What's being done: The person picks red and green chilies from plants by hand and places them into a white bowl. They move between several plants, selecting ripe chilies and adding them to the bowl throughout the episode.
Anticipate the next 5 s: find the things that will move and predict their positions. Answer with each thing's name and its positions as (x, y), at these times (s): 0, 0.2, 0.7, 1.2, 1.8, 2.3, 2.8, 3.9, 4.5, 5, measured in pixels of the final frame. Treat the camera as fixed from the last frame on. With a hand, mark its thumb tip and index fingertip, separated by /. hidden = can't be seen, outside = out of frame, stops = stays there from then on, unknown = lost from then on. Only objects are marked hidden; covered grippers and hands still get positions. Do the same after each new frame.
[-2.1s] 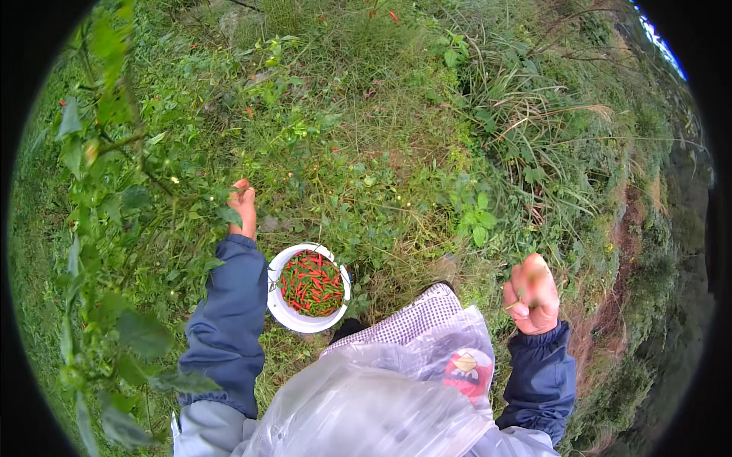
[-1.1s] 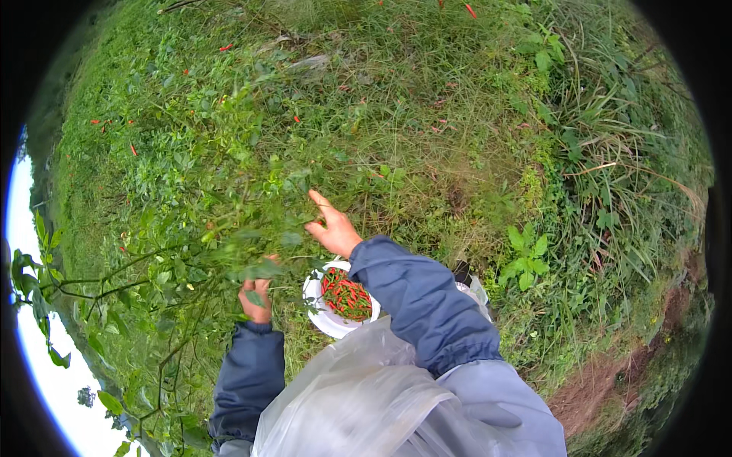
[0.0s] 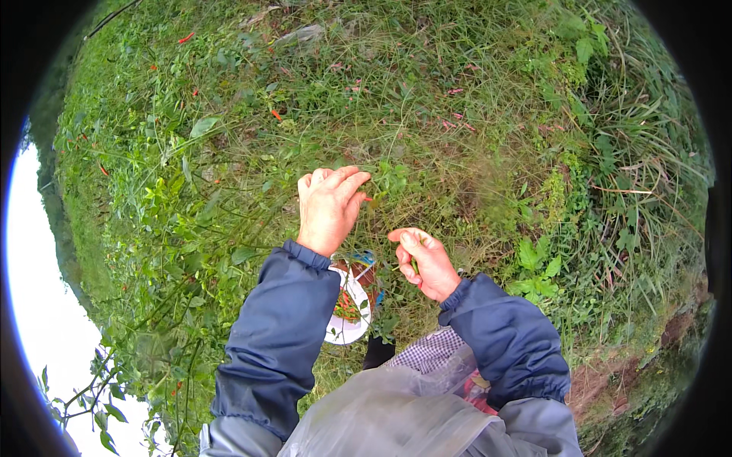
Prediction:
handful of red and green chilies: (413, 265) (405, 257) (414, 241) (411, 244) (407, 296) hidden hidden (390, 273) (414, 274) (426, 359)
small red chili: (367, 199) (367, 199) (367, 199) (367, 199) (367, 199) (367, 199) (351, 226) hidden hidden hidden
left hand: (360, 196)/(366, 175) (366, 203)/(372, 187) (387, 242)/(381, 234) (388, 225)/(384, 226) (309, 194)/(312, 198) (370, 297)/(376, 289) (384, 302)/(391, 298) (375, 256)/(369, 266) (368, 242)/(373, 231) (384, 376)/(387, 360)
right hand: (404, 233)/(393, 240) (396, 224)/(383, 230) (392, 242)/(400, 235) (386, 250)/(394, 240) (403, 296)/(392, 299) (389, 207)/(388, 203) (348, 234)/(357, 236) (378, 283)/(386, 278) (410, 269)/(409, 273) (411, 353)/(409, 356)

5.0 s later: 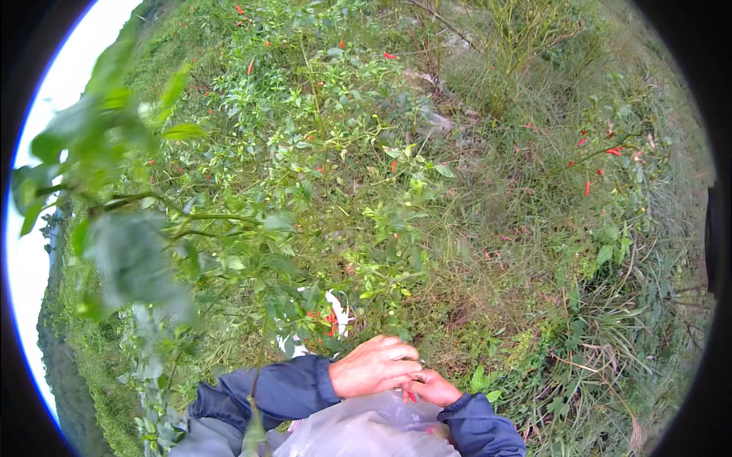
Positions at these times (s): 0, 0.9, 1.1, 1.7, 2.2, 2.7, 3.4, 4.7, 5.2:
white bucket of chilies: (317, 326) (317, 326) (317, 326) (312, 324) (342, 320) (293, 302) (235, 218) (230, 206) (230, 206)
handful of red and green chilies: (409, 394) (248, 391) (274, 385) hidden hidden hidden hidden hidden hidden
left hand: (405, 382)/(418, 370) (218, 389)/(219, 382) (216, 382)/(219, 379) (248, 410)/(250, 409) (261, 420)/(262, 422) (278, 439)/(279, 443) (272, 433)/(275, 434) (196, 261)/(201, 258) (224, 184)/(233, 183)
right hand: (402, 385)/(396, 388) (241, 399)/(245, 398) (264, 377)/(267, 378) (314, 321)/(337, 326) (358, 339)/(363, 342) (309, 314)/(315, 311) (250, 227)/(252, 225) (295, 207)/(299, 198) (311, 263)/(322, 249)

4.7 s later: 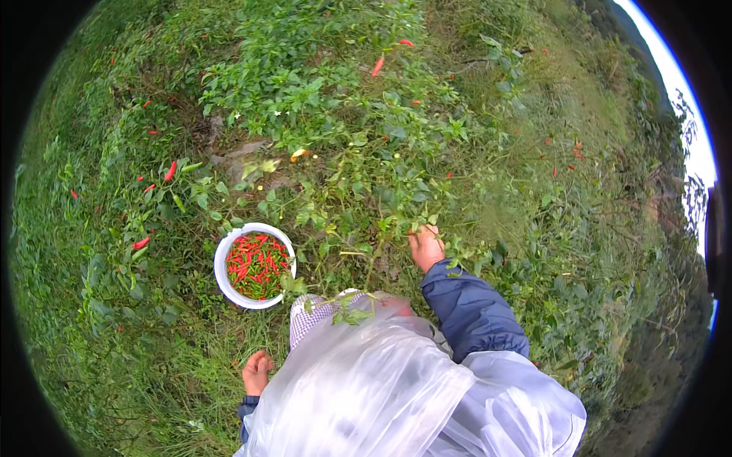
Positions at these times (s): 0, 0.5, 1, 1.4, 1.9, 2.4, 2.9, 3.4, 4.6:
left hand: (263, 359)/(263, 352) (336, 244)/(357, 239) (238, 208)/(248, 172) (253, 260)/(254, 242) (305, 291)/(309, 270) (225, 353)/(222, 346) (223, 352)/(222, 346) (250, 360)/(247, 356) (409, 213)/(411, 206)
right hand: (409, 242)/(413, 232) (415, 288)/(422, 271) (422, 309)/(430, 289) (415, 284)/(420, 275) (280, 265)/(266, 255) (406, 179)/(406, 157) (411, 263)/(426, 232) (410, 275)/(424, 242) (419, 285)/(426, 260)

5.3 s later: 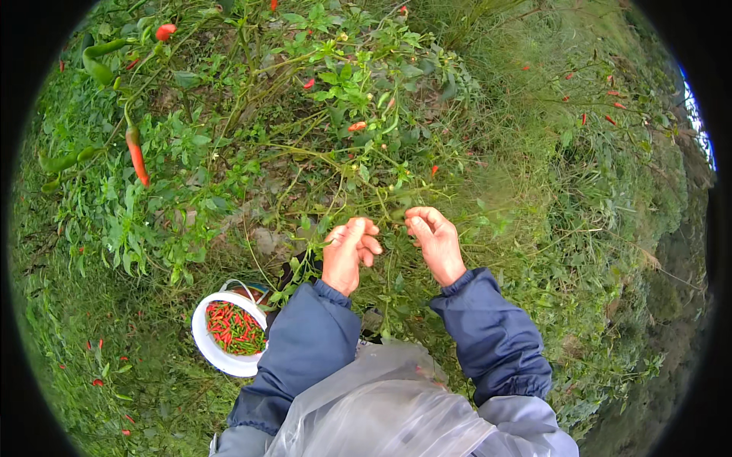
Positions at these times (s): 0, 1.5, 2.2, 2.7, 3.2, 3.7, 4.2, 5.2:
left hand: (360, 221)/(368, 224) (395, 221)/(395, 220) (385, 208)/(383, 205) (374, 213)/(371, 209) (400, 225)/(400, 221) (410, 244)/(413, 243) (405, 226)/(405, 224) (379, 224)/(378, 218)
right hand: (412, 219)/(410, 212) (395, 232)/(392, 234) (378, 270)/(372, 269) (431, 239)/(432, 229) (432, 232)/(431, 231) (406, 252)/(402, 253) (428, 255)/(426, 253) (405, 269)/(409, 252)

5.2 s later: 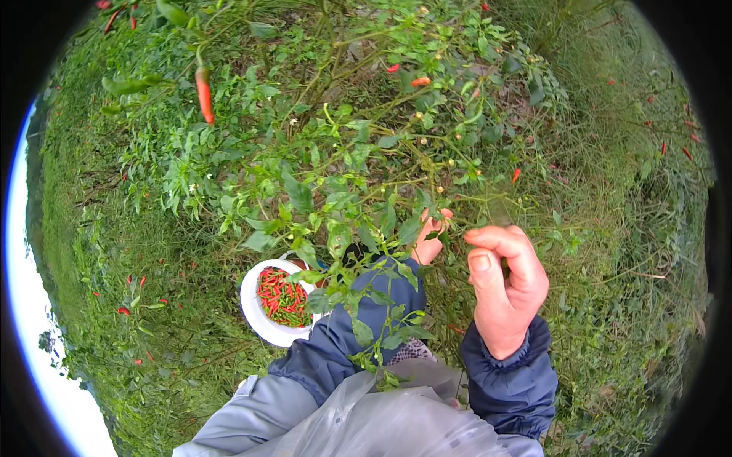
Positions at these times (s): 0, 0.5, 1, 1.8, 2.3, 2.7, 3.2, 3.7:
long green chili: (474, 114) (474, 114) (474, 114) (474, 114) (474, 114) (474, 114) (480, 109) (501, 169)
left hand: (448, 219)/(449, 213) (414, 202)/(416, 189) (414, 182)/(412, 169) (451, 213)/(457, 202) (457, 208)/(466, 200) (463, 203)/(471, 196) (460, 183)/(468, 177) (494, 153)/(504, 159)
right hand: (462, 261)/(470, 242) (433, 272)/(437, 262) (443, 326)/(443, 319) (532, 184)/(524, 181) (515, 123)/(498, 142) (498, 102)/(474, 116) (493, 95)/(480, 108) (503, 170)/(501, 185)

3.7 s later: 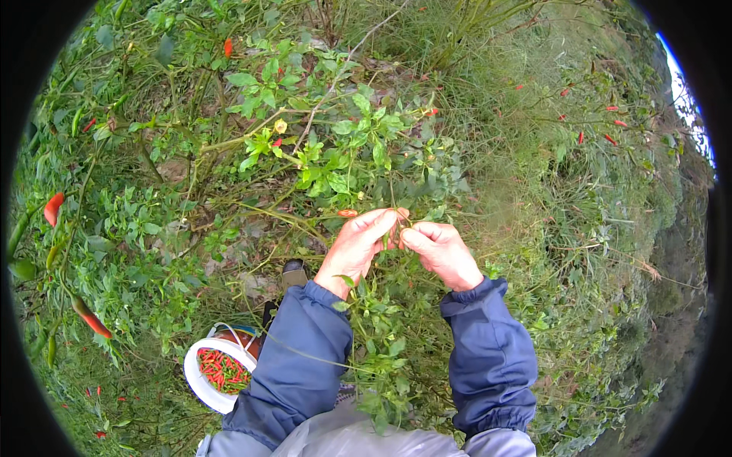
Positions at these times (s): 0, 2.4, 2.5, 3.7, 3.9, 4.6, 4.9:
long green chili: (400, 236) hidden hidden (445, 271) hidden hidden hidden
left hand: (391, 216)/(404, 217) (389, 215)/(392, 214) (389, 215)/(392, 213) (364, 196)/(372, 208) (360, 197)/(368, 209) (355, 196)/(376, 207) (403, 227)/(406, 226)
right hand: (404, 233)/(404, 246) (380, 228)/(383, 221) (381, 231)/(379, 232) (447, 243)/(434, 243) (420, 226)/(422, 223) (428, 193)/(432, 191) (397, 252)/(402, 257)

